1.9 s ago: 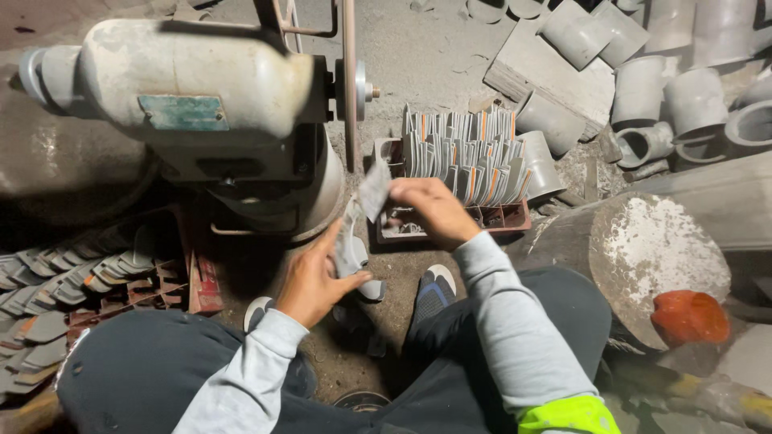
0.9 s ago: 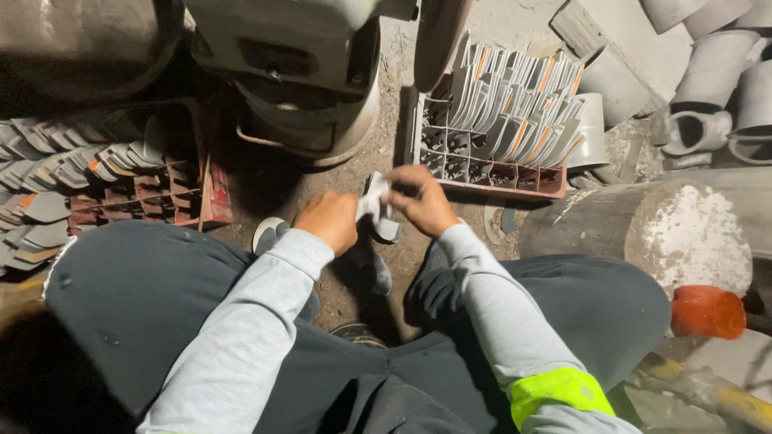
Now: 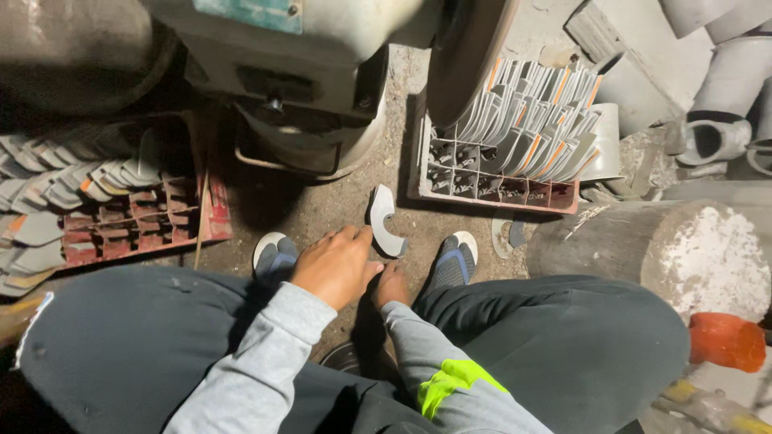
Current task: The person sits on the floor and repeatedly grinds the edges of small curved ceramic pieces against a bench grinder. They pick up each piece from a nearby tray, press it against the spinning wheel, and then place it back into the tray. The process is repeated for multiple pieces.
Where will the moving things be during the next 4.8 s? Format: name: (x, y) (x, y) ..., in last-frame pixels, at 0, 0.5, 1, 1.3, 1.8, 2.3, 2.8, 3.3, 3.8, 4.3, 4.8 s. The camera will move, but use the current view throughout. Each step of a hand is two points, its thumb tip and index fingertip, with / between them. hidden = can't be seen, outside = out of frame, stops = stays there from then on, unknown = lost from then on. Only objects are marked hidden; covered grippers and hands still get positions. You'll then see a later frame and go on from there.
curved grey flat piece: (362, 229) (356, 232) (391, 208) (386, 208) (410, 199) (516, 141) (512, 155) stops
curved grey flat piece: (374, 272) (361, 239) (429, 230) (433, 230) (437, 211) (528, 141) (522, 154) hidden hidden hidden hidden
curved light grey flat piece: (380, 222) (380, 222) (380, 222) (380, 222) (380, 222) (380, 222) (380, 222) (386, 210) (385, 196) (459, 175) (449, 140)
left hand: (380, 268)/(368, 236) (366, 206)/(337, 169) (373, 183)/(385, 183) (372, 182)/(383, 185) (429, 210)/(404, 179) (437, 240)/(425, 205) (424, 234)/(415, 204) (400, 215)/(389, 184) (394, 220)/(378, 189) (456, 243)/(452, 211) (454, 197)/(461, 175)
right hand: (374, 282)/(390, 261) (359, 248)/(367, 230) (444, 252)/(430, 216) (430, 254)/(417, 216) (438, 233)/(443, 209) (516, 157)/(529, 152) (504, 168)/(530, 156) (376, 240)/(378, 225) (377, 221)/(388, 203) (472, 198)/(475, 148) (475, 141)/(465, 88)

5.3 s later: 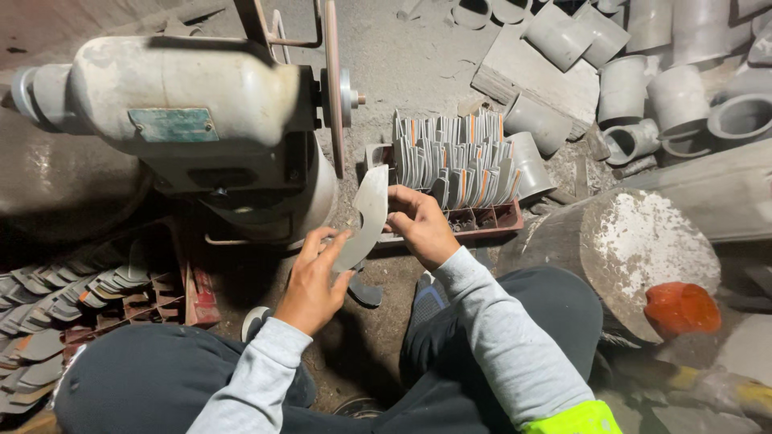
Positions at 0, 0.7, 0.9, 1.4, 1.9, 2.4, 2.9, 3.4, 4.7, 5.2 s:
curved light grey flat piece: (369, 217) (346, 181) (350, 211) (346, 173) (344, 187) (364, 183) (348, 182) (369, 201) (365, 241) (351, 171)
left hand: (350, 275)/(348, 233) (354, 239)/(359, 217) (354, 274)/(352, 241) (353, 222)/(348, 197) (352, 248)/(355, 226) (364, 243)/(360, 211) (354, 235)/(355, 212) (361, 262)/(353, 226) (373, 285)/(345, 232) (358, 211)/(361, 190)
right hand: (388, 217)/(372, 198) (362, 189)/(349, 153) (370, 226)/(350, 194) (362, 179)/(350, 143) (359, 206)/(345, 162) (379, 201)/(362, 170) (359, 196)/(348, 156) (382, 217)/(364, 187) (391, 224)/(384, 201) (366, 177)/(351, 139)

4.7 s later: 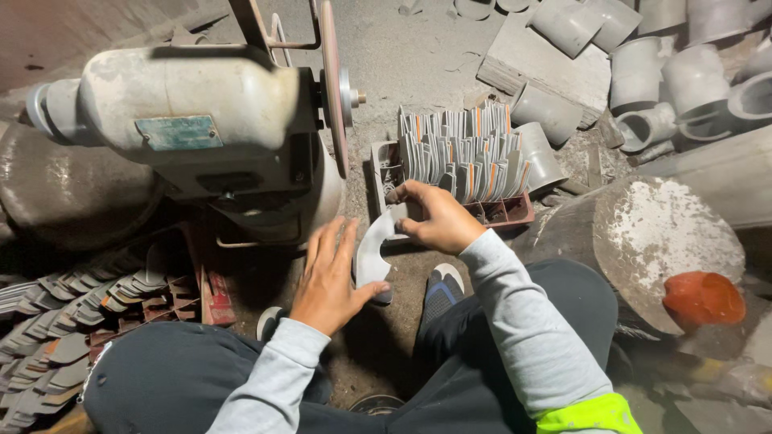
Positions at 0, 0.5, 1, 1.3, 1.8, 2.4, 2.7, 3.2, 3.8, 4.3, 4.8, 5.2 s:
curved light grey flat piece: (372, 241) (355, 180) (351, 220) (359, 206) (346, 216) (352, 217) (358, 200) (362, 226) (374, 192) (354, 176) (367, 229) (348, 289)
left hand: (381, 285)/(351, 231) (364, 210)/(367, 189) (368, 269)/(334, 219) (373, 248)/(369, 208) (341, 263)/(324, 215) (351, 269)/(331, 216) (368, 242)/(367, 205) (336, 267)/(337, 215) (376, 250)/(370, 217) (360, 214)/(363, 205) (337, 286)/(335, 246) (320, 290)/(303, 250)
right hand: (398, 223)/(391, 199) (372, 176)/(356, 137) (394, 223)/(369, 201) (379, 200)/(361, 167) (389, 196)/(372, 205) (392, 195)/(371, 193) (373, 184)/(354, 164) (394, 200)/(378, 210) (375, 214)/(381, 196) (369, 180)/(355, 141) (384, 244)/(370, 222) (357, 293)/(357, 287)

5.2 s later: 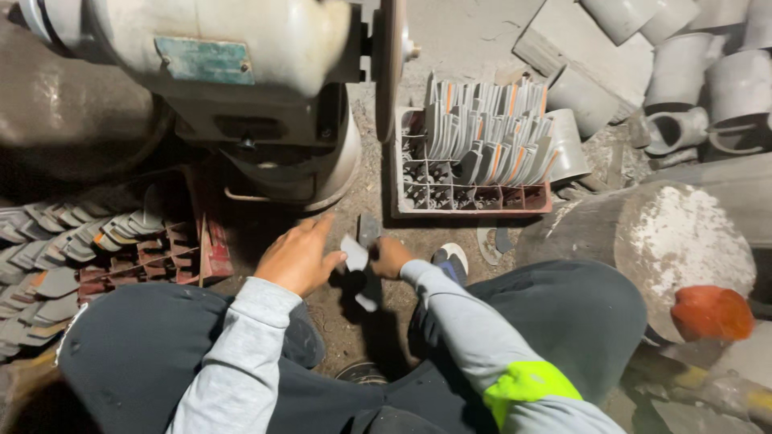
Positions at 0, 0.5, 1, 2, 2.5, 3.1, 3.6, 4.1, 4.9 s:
curved light grey flat piece: (355, 257) (373, 296) stops
curved dark grey flat piece: (368, 235) (370, 227) (376, 243) (455, 133) (467, 187) (442, 132) (461, 177) (446, 116) (465, 195)
left hand: (342, 258)/(327, 213) (344, 260)/(332, 218) (362, 250)/(357, 212) (407, 201)/(412, 182) (394, 234)/(384, 190) (408, 187)/(410, 175) (411, 233)/(397, 191) (410, 166)/(412, 167) (413, 244)/(400, 192)
right hand: (369, 263)/(368, 256) (377, 265)/(384, 245) (409, 217)/(398, 199) (425, 148)/(414, 104) (440, 184)/(427, 155) (418, 143)/(409, 98) (437, 167)/(421, 146) (419, 133)/(408, 90) (443, 203)/(442, 156)

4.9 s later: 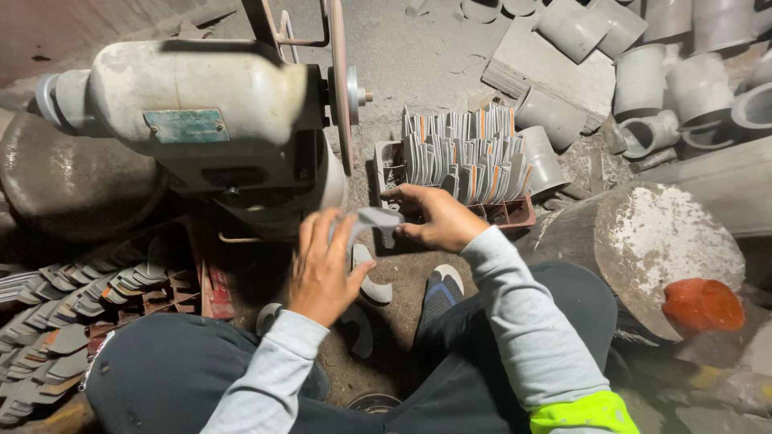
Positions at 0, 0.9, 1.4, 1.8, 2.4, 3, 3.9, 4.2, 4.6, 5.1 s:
curved dark grey flat piece: (365, 219) (361, 229) (443, 237) (422, 267) (368, 247) (390, 258) (380, 264) stops
metal adjustable wrench: hidden hidden hidden hidden (491, 341) (473, 338) (413, 325) stops
left hand: (373, 269)/(351, 223) (348, 240)/(347, 229) (414, 295)/(416, 286) (399, 277)/(408, 297) (354, 264)/(366, 254) (377, 259)/(389, 272) (365, 288)/(369, 297) (363, 289)/(367, 297) (367, 295)/(371, 297) (369, 291)/(380, 295)
right hand: (397, 228)/(392, 187) (399, 227)/(396, 222) (420, 302)/(413, 288) (591, 283)/(569, 292) (495, 363)/(511, 352) (496, 347)/(500, 350) (421, 358)/(418, 349) (425, 358)/(423, 342) stops

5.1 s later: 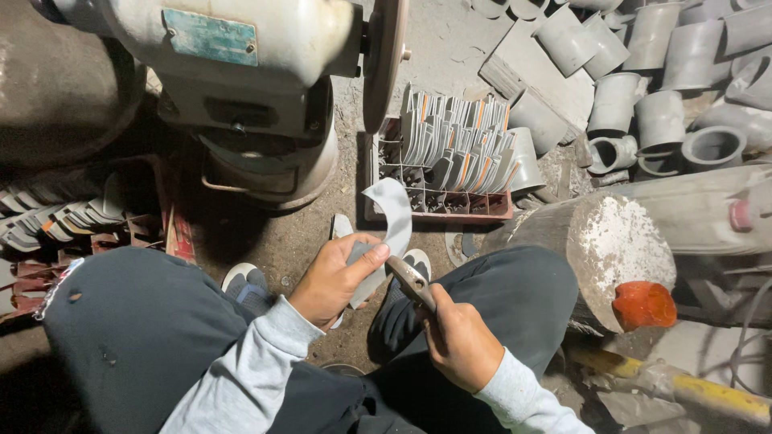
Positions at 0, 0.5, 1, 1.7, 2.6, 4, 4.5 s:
curved dark grey flat piece: (396, 230) (392, 227) (388, 231) (408, 267) (362, 244) (337, 270) (339, 276)
metal adjustable wrench: (414, 286) (413, 288) (408, 293) (390, 333) hidden hidden hidden
left hand: (384, 249)/(390, 256) (378, 252)/(383, 259) (382, 261)/(375, 272) (394, 288)/(392, 296) (350, 270)/(349, 263) (367, 305)/(362, 295) (352, 295)/(346, 287)
right hand: (426, 320)/(425, 306) (426, 323)/(423, 305) (417, 327)/(421, 307) (411, 356)/(413, 335) (478, 329)/(491, 320) (476, 307)/(486, 311) (465, 233)/(485, 232)

